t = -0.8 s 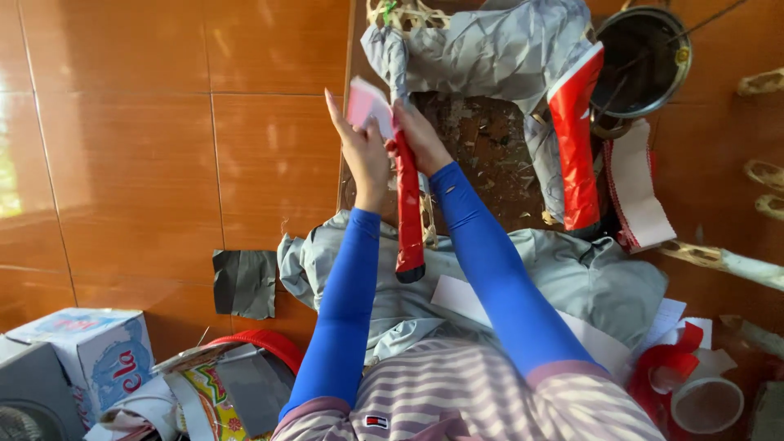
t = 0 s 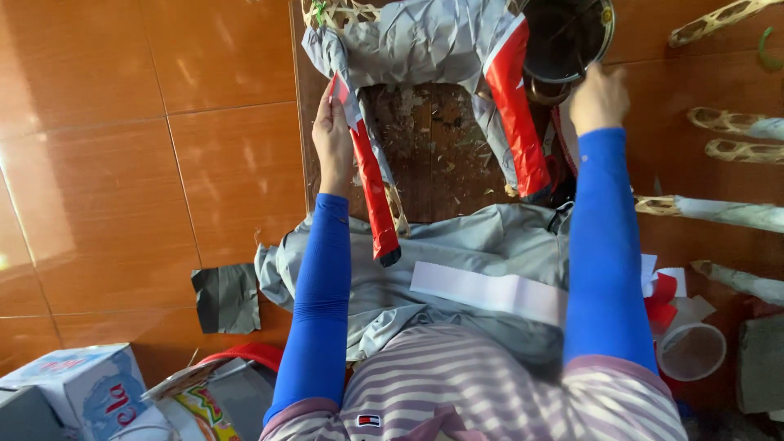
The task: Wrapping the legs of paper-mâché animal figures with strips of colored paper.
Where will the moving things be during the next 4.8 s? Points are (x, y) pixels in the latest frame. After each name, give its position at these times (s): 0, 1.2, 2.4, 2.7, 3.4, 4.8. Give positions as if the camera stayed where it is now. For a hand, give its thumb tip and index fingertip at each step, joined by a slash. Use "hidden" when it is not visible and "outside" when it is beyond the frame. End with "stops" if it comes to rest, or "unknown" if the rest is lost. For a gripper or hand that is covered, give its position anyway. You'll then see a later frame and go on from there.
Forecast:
gray paper animal figure with red legs: (419, 51) (371, 73) (371, 51) (376, 47) (388, 68) (344, 187)
red paper piece with white back: (344, 97) (337, 108) (365, 103) (358, 109) (360, 136) hidden
thin glue stick: (583, 64) (534, 10) (534, 10) (534, 10) (534, 10) hidden
left hand: (336, 101)/(334, 85) (317, 110)/(324, 93) (317, 96)/(337, 80) (367, 113)/(335, 103) (346, 199)/(322, 186) (393, 191)/(382, 172)
right hand: (589, 92)/(593, 69) (426, 141)/(417, 125) (368, 111)/(366, 112) (374, 111)/(375, 117) (355, 106)/(343, 107) (447, 235)/(435, 231)

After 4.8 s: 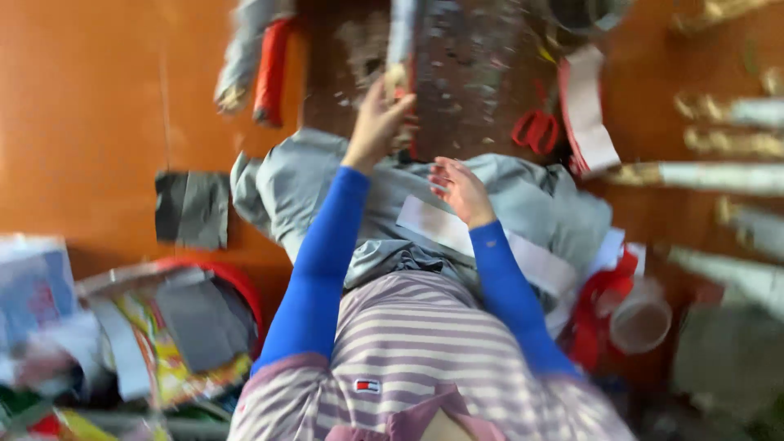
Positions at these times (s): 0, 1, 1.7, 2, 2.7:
gray paper animal figure with red legs: (394, 31) (307, 112) stops
dark gray paper sheet: (192, 209) (192, 209) (327, 165) (374, 109) (491, 88)
left hand: (411, 98)/(402, 75) (273, 210)/(271, 210) (382, 195)/(377, 183) (351, 202)/(341, 196) (242, 306)/(221, 341)
right hand: (451, 164)/(439, 158) (351, 218)/(352, 220) (360, 163)/(355, 133) (419, 97)/(429, 119) (494, 80)/(497, 64)

